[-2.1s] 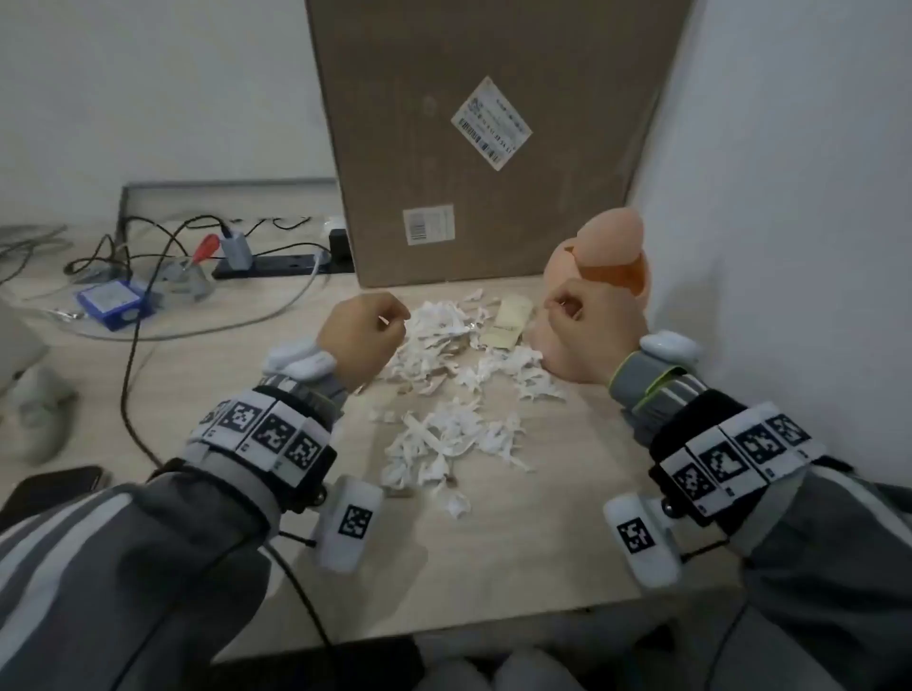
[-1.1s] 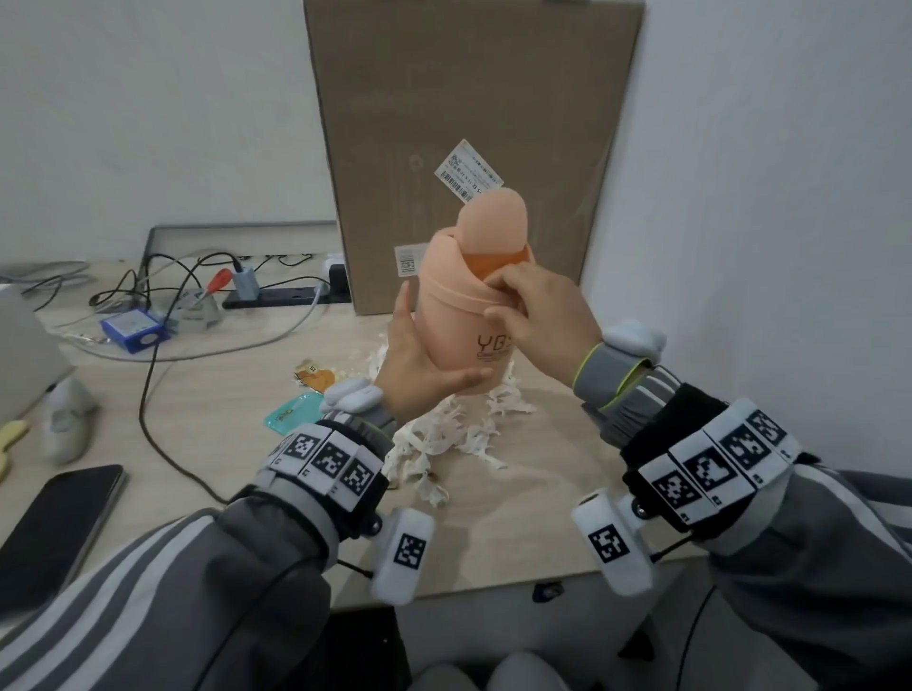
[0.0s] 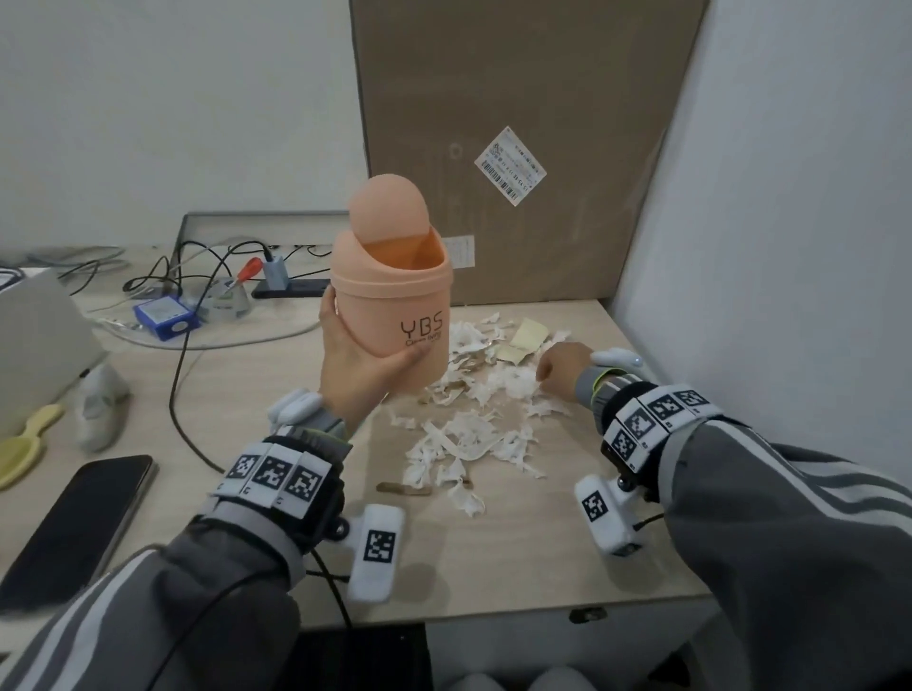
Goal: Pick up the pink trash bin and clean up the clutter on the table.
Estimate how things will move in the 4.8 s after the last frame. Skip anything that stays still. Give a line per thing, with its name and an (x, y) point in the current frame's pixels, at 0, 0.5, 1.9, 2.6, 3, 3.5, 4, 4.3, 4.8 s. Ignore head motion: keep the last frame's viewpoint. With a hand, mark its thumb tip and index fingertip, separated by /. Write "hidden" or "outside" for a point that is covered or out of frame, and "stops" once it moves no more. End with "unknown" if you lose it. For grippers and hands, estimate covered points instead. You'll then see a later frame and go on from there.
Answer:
pink swing-lid trash bin: (393, 292) (412, 267) (408, 291) (403, 287) (407, 291) (411, 294) (419, 300) (437, 307) (448, 317)
beige wrapper with white paper scrap: (523, 341) (523, 341) (522, 340) (522, 334) (516, 341) (529, 336) (520, 252) (456, 243) hidden
left hand: (432, 344)/(335, 281) (445, 316)/(368, 274) (440, 329)/(369, 301) (436, 327)/(367, 300) (436, 331)/(367, 301) (440, 334)/(371, 299) (449, 342)/(378, 301) (456, 356)/(391, 299) (458, 368)/(401, 296)
right hand: (542, 385)/(539, 385) (536, 342)/(552, 347) (548, 338)/(549, 343) (515, 373)/(498, 358) (521, 370)/(511, 365) (545, 331)/(547, 306) (534, 257)/(532, 247) (471, 260)/(464, 248) (446, 293)/(443, 306)

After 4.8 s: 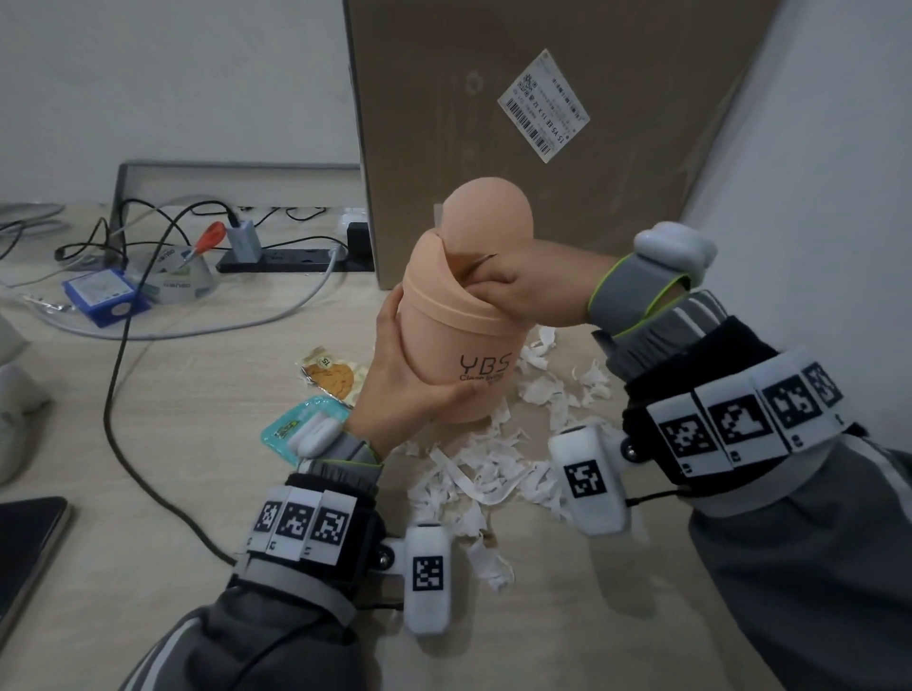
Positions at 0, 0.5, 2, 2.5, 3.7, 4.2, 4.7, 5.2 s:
pink swing-lid trash bin: (465, 316) (459, 305) (189, 314) (179, 320) (170, 329) stops
orange and gold snack wrapper: (332, 376) (332, 376) (332, 376) (332, 376) (396, 398) (491, 390) (480, 414) (480, 414)
pile of shredded white paper: (499, 452) (499, 452) (499, 452) (499, 452) (499, 452) (528, 406) (514, 361) (556, 407)
left hand: (476, 382)/(401, 284) (479, 380)/(394, 285) (246, 370)/(97, 340) (231, 382)/(120, 375) (392, 360)/(385, 363) (487, 368)/(468, 377) (442, 309)/(432, 312) (510, 316)/(497, 314)
right hand: (464, 286)/(457, 301) (492, 266)/(509, 254) (620, 453)/(640, 414) (622, 457)/(638, 416) (586, 346)/(584, 344) (549, 377)/(548, 368) (513, 319)/(519, 307) (574, 317)/(564, 327)

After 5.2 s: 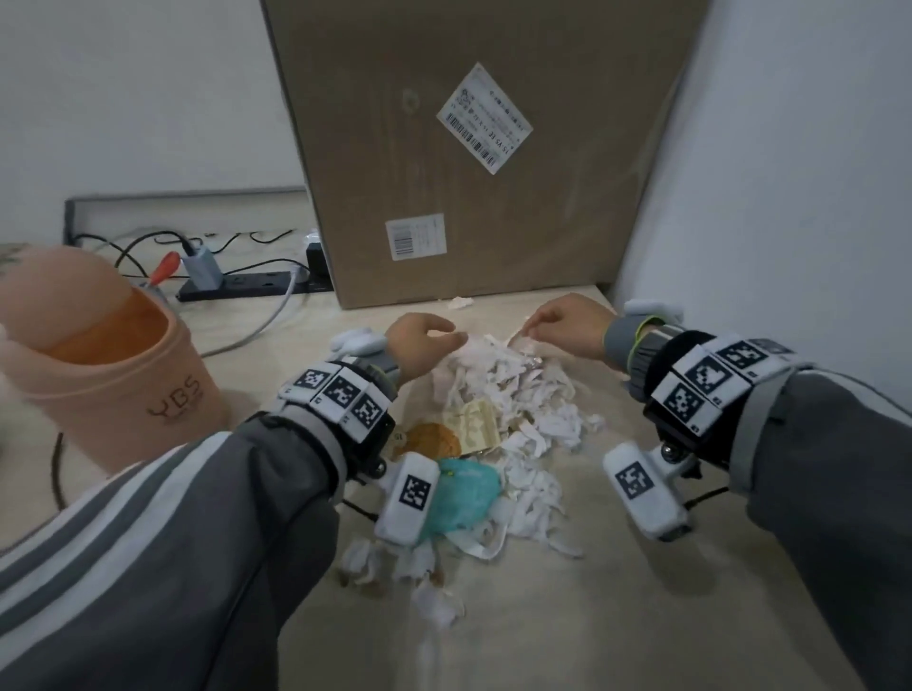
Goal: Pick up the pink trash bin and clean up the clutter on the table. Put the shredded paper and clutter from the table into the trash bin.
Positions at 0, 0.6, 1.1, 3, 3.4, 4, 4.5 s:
pink swing-lid trash bin: (105, 370) (105, 370) (105, 370) hidden (180, 334) (420, 346) (408, 320)
pile of shredded white paper: (516, 420) (512, 417) (525, 414) outside stops
left hand: (464, 330)/(453, 327) (423, 333)/(415, 325) (482, 300)/(471, 298) unknown
right hand: (529, 327)/(521, 338) (538, 340)/(536, 344) (518, 350)/(510, 330) (584, 439)/(549, 452) (528, 434)/(495, 440) (412, 496)/(467, 357) (412, 445)/(443, 340)

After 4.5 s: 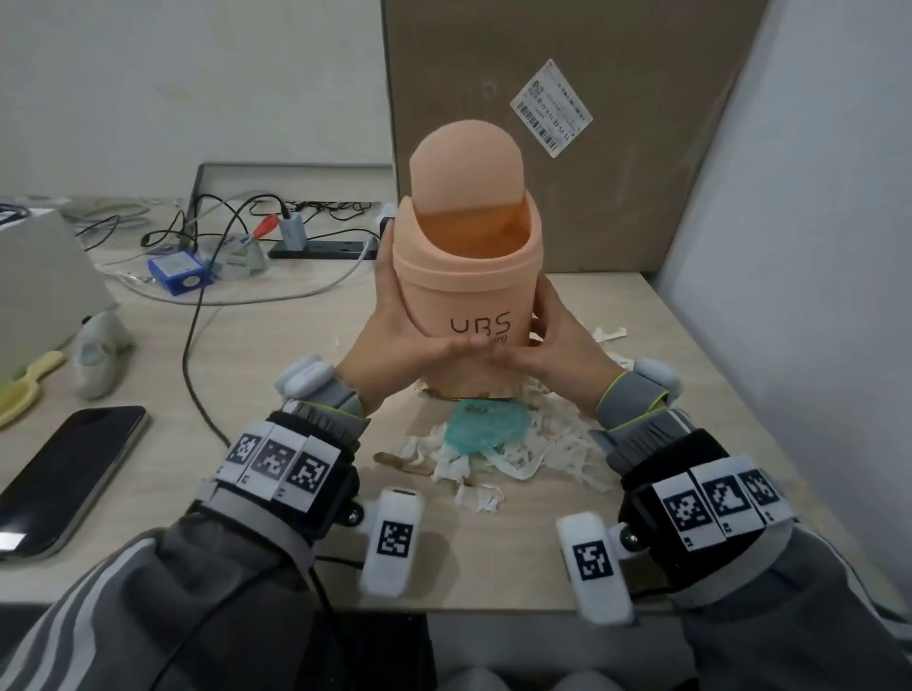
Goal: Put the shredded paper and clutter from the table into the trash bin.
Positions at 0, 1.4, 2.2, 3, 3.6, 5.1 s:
pink swing-lid trash bin: (469, 274) (389, 244) (382, 253) (381, 258) (384, 257) (463, 296)
teal plastic wrapper: (487, 425) (500, 373) (490, 366) (566, 316) (559, 313) hidden
orange and gold snack wrapper: (477, 376) (477, 376) (443, 385) (533, 293) (539, 278) (486, 314)
left hand: (493, 334)/(393, 223) (422, 301)/(318, 252) (423, 308)/(308, 252) (421, 309)/(308, 252) (424, 311)/(311, 253) (471, 366)/(406, 246)
right hand: (475, 341)/(505, 271) (496, 354)/(487, 358) (489, 358)/(487, 356) (577, 327)/(551, 304) (567, 311)/(557, 293) (494, 302)/(468, 289)

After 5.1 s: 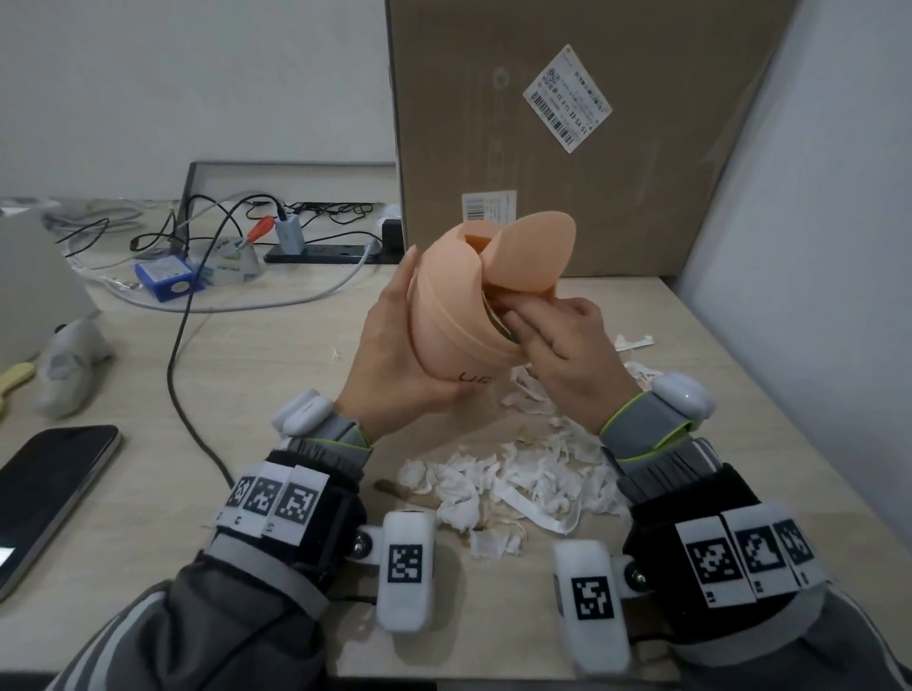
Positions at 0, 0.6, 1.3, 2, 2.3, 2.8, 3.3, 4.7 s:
pink swing-lid trash bin: (470, 303) (455, 285) (417, 280) (422, 281) (423, 281) (437, 287) (478, 302) (432, 286)
foil strip with paper shreds: hidden hidden (580, 371) (594, 337) (607, 288) (590, 288) (552, 308) (468, 281)
left hand: (486, 381)/(411, 246) (476, 363)/(380, 247) (453, 338)/(339, 245) (456, 340)/(343, 247) (456, 340)/(344, 247) (468, 349)/(362, 245) (489, 383)/(413, 247) (464, 340)/(357, 246)
right hand: (512, 309)/(481, 294) (545, 280)/(516, 278) (570, 410)/(576, 378) (591, 329)/(593, 317) (604, 305)/(608, 296) (627, 279)/(630, 274) (569, 287)/(573, 279) (509, 369)/(521, 340)

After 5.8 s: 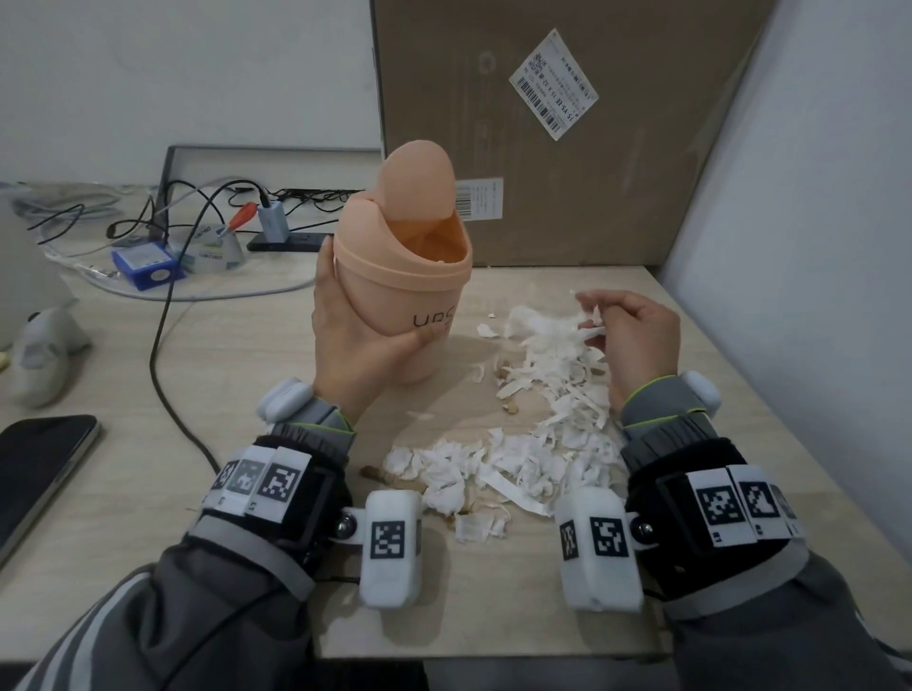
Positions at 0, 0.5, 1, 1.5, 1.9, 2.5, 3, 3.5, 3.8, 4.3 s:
pink swing-lid trash bin: (405, 268) (406, 269) (412, 271) (420, 277) (421, 276) (426, 280) (458, 282) (476, 290) (473, 289) (470, 284)
small bunch of white paper shreds: (559, 329) (547, 327) (591, 310) (602, 312) (572, 314) (580, 322) (577, 260) (553, 314) (503, 308) hidden
left hand: (439, 322)/(325, 237) (439, 323)/(328, 235) (444, 328)/(336, 235) (452, 332)/(350, 237) (451, 334)/(352, 237) (455, 338)/(357, 235) (472, 358)/(389, 240) (477, 377)/(414, 243) (482, 375)/(414, 244) (475, 373)/(408, 239)
right hand: (609, 315)/(582, 293) (557, 306)/(586, 337) (608, 334)/(588, 291) (564, 296)/(582, 299) (575, 325)/(565, 297) (600, 304)/(552, 293) (572, 276)/(581, 244) (502, 305)/(502, 289) (517, 296)/(497, 286) (512, 290)/(495, 309)

